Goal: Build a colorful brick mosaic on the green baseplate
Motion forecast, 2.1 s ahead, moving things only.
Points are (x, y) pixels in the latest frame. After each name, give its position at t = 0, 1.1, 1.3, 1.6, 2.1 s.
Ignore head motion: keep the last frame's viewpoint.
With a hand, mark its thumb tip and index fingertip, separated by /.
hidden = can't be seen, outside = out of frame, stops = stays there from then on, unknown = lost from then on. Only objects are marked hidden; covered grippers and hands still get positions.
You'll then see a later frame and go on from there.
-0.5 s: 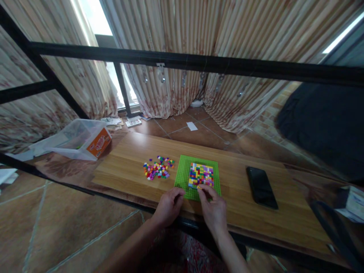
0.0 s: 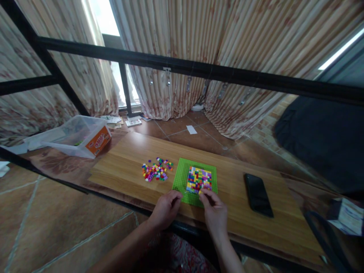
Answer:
right hand: (202, 194)/(200, 191) (195, 189)/(193, 186) (196, 189)/(195, 185) (197, 185)/(197, 184) (195, 184)/(195, 184)

